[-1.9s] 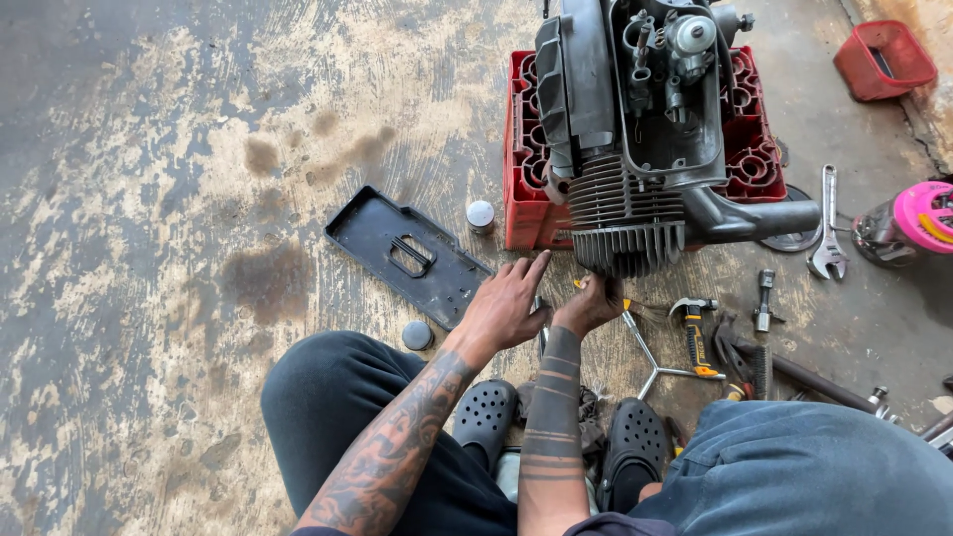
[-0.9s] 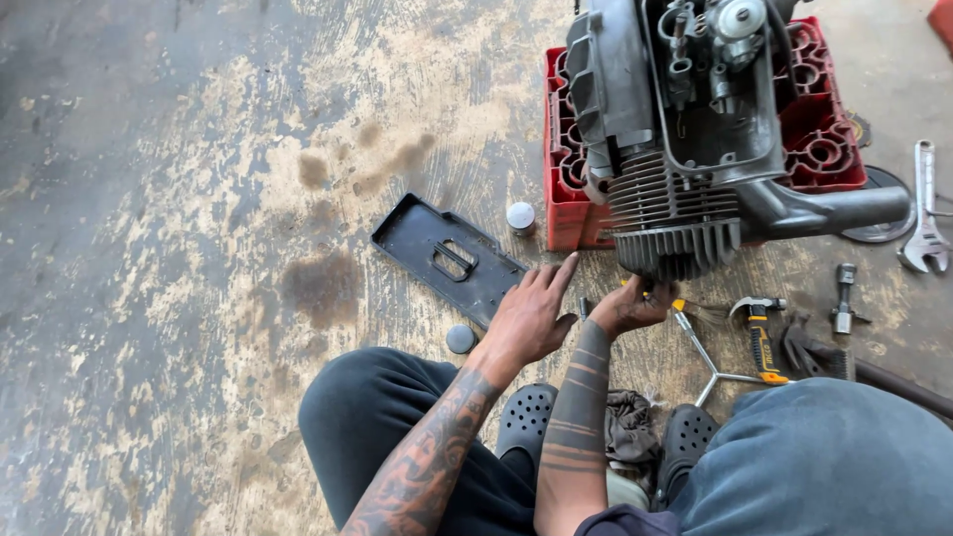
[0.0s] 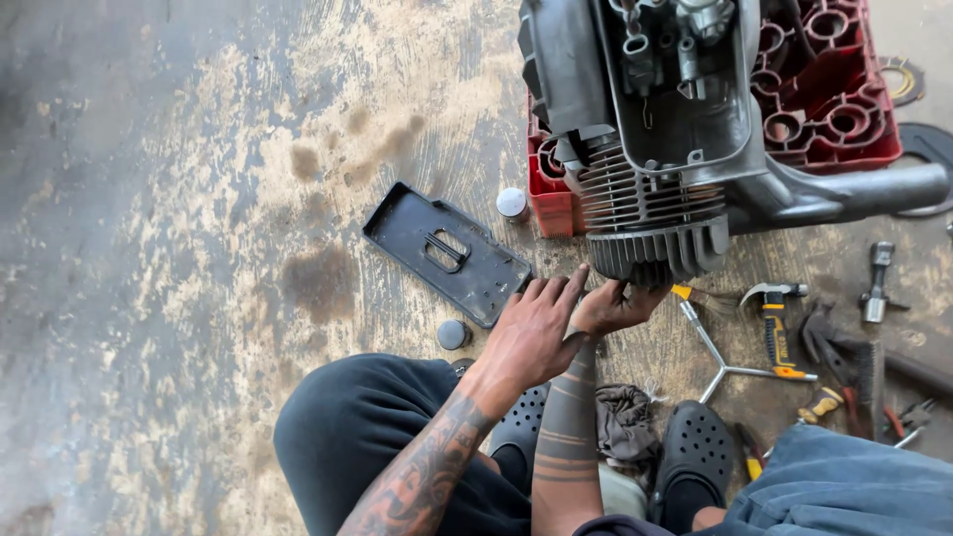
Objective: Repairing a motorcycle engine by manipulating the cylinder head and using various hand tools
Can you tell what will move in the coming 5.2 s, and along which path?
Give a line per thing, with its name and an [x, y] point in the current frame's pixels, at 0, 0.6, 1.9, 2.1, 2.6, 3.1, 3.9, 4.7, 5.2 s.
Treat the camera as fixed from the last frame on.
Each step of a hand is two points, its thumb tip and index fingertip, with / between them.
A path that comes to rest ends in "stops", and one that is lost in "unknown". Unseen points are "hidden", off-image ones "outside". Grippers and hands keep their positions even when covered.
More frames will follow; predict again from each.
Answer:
left hand: [584, 339]/[583, 267] [620, 331]/[629, 285] [654, 325]/[641, 268] [653, 324]/[639, 276] [606, 306]/[614, 281] [605, 295]/[610, 282] [673, 314]/[676, 305] [645, 282]/[637, 274] [645, 268]/[630, 261]
right hand: [636, 262]/[644, 257] [644, 311]/[651, 307] [774, 417]/[780, 411] [776, 407]/[781, 401] [666, 268]/[669, 265] [631, 281]/[634, 278] [698, 357]/[703, 341] [838, 445]/[847, 399] [829, 422]/[837, 380]

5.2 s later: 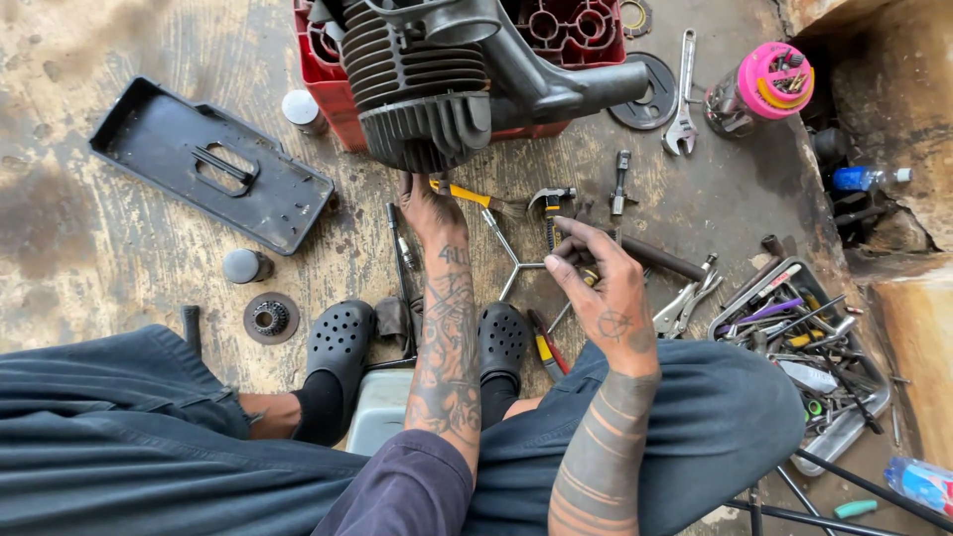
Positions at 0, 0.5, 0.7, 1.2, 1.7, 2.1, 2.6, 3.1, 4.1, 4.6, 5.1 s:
left hand: [420, 152]/[406, 146] [416, 149]/[404, 149] [416, 160]/[405, 159] [409, 154]/[401, 149] [412, 150]/[398, 144] [418, 150]/[401, 140] [416, 146]/[410, 136] [423, 158]/[410, 142] [236, 160]/[237, 107] [270, 181]/[289, 154] [232, 153]/[263, 115]
right hand: [551, 256]/[557, 221] [569, 251]/[577, 220] [570, 253]/[579, 221] [588, 254]/[602, 222] [581, 247]/[596, 222] [570, 248]/[585, 223] [549, 257]/[564, 227] [551, 259]/[566, 229] [449, 233]/[457, 219] [448, 222]/[452, 211] [397, 216]/[405, 207]

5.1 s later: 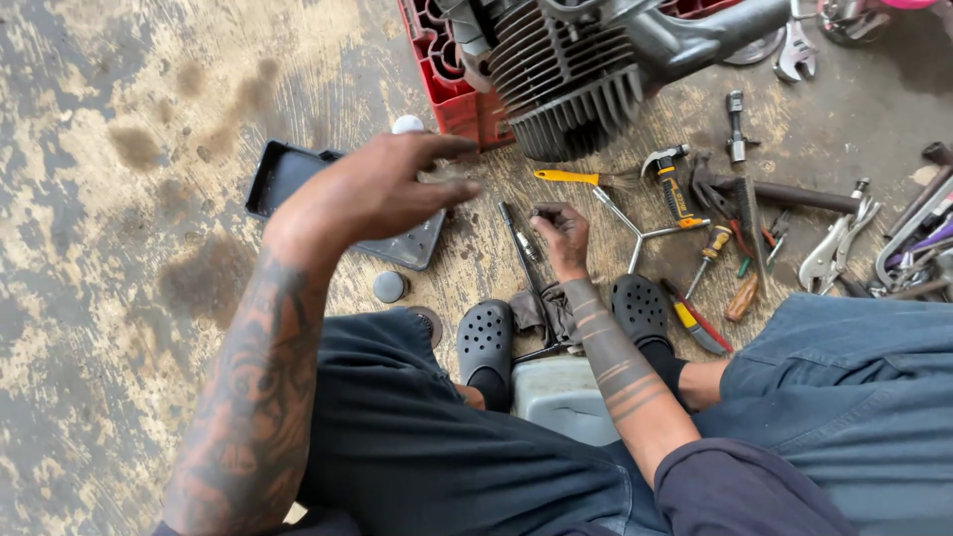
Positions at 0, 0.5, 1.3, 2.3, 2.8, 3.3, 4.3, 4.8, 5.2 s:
left hand: [475, 188]/[470, 149] [491, 226]/[453, 179] [491, 184]/[446, 148] [494, 187]/[452, 142] [482, 192]/[455, 148] [453, 182]/[440, 142] [492, 167]/[463, 145] [486, 179]/[472, 135] [487, 171]/[472, 140]
right hand: [531, 215]/[537, 205] [560, 185]/[565, 174] [544, 163]/[544, 162] [535, 153]/[543, 170] [538, 152]/[546, 163] [547, 148]/[551, 166] [555, 149]/[560, 165] [553, 153]/[561, 163] [561, 146]/[563, 163]

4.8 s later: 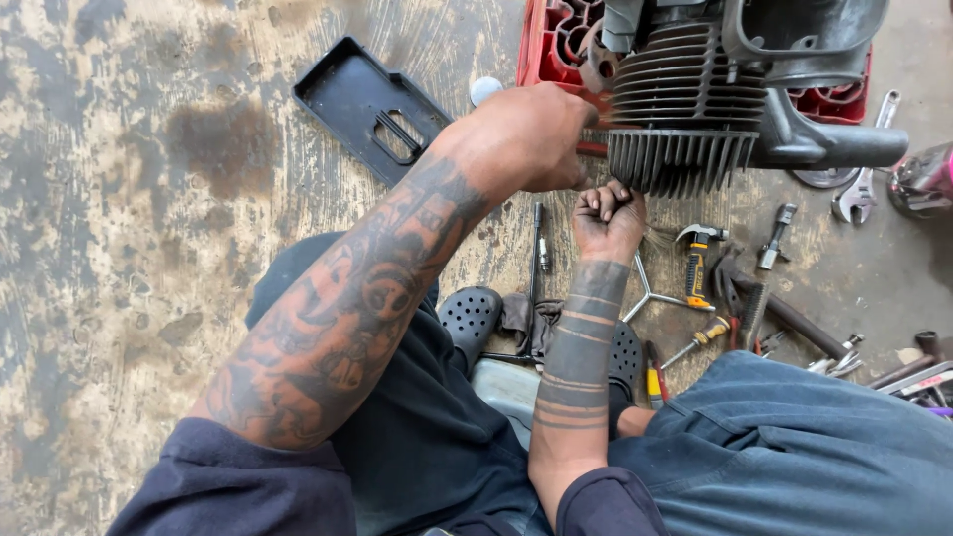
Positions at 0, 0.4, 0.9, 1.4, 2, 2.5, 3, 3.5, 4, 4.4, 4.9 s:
left hand: [585, 180]/[588, 133] [587, 173]/[582, 137] [569, 163]/[572, 140] [589, 158]/[574, 140] [587, 162]/[583, 134] [594, 169]/[565, 132] [587, 161]/[562, 133] [586, 160]/[562, 123] [584, 155]/[562, 110] [593, 156]/[566, 113] [590, 155]/[568, 106]

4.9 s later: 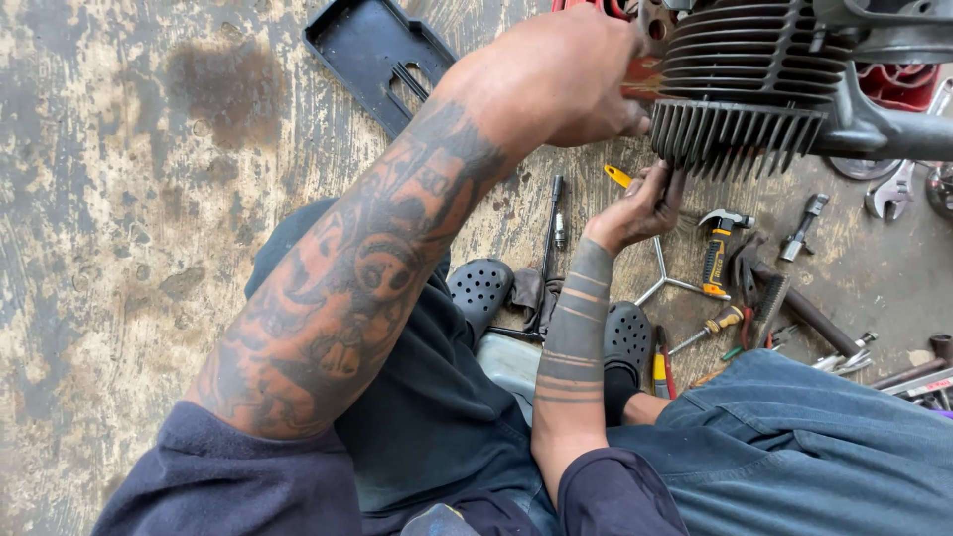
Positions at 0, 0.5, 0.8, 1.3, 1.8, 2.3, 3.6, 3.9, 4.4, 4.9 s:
black T-handle socket wrench: [548, 255] [548, 255] [548, 255] [548, 255] [548, 255] [560, 257] [625, 259] stops
left hand: [644, 129]/[623, 70] [605, 136]/[594, 39] [605, 141]/[592, 59] [621, 141]/[607, 54] [621, 161]/[615, 105] [620, 186]/[613, 123] [581, 352]/[569, 329] [577, 348]/[564, 321] [581, 342]/[575, 327] [596, 337]/[591, 327]
right hand: [662, 166]/[667, 166] [666, 167]/[675, 163] [663, 173]/[673, 163] [660, 173]/[654, 169] [542, 263]/[575, 238] [550, 257]/[555, 247] [626, 253]/[637, 237] [629, 245]/[632, 226] [626, 242]/[626, 216] [637, 240]/[628, 214]

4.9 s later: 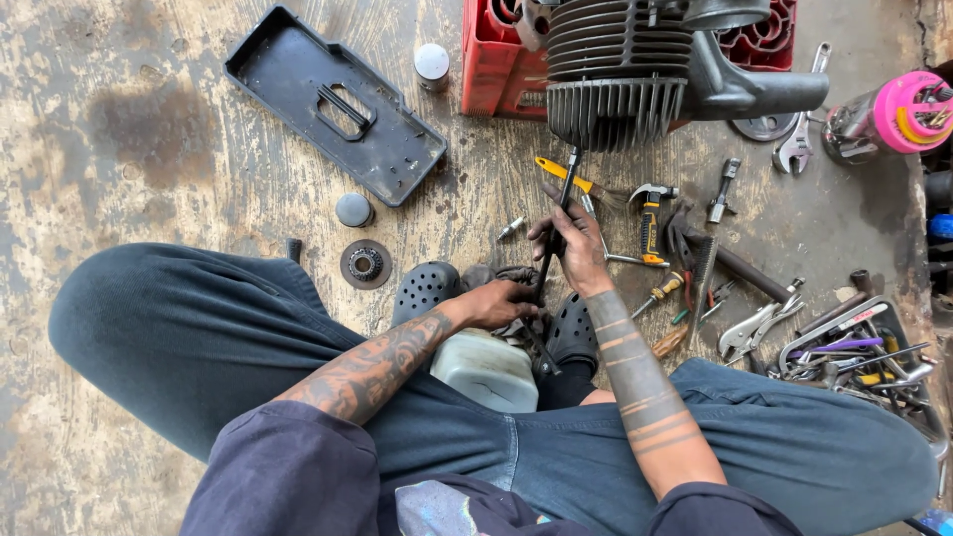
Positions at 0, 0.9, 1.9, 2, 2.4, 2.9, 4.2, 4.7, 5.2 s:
left hand: [540, 309]/[538, 302] [533, 303]/[528, 284] [552, 299]/[556, 278] [552, 299]/[555, 276] [549, 302]/[550, 275] [552, 307]/[554, 279] [559, 295]/[558, 272] [558, 292]/[554, 286] [564, 283]/[551, 277]
right hand: [556, 208]/[546, 186] [561, 183]/[559, 173] [572, 177]/[565, 162] [571, 176]/[566, 161] [569, 182]/[562, 167] [573, 189]/[567, 174] [575, 171]/[557, 161] [575, 169]/[555, 165] [554, 173]/[560, 177]

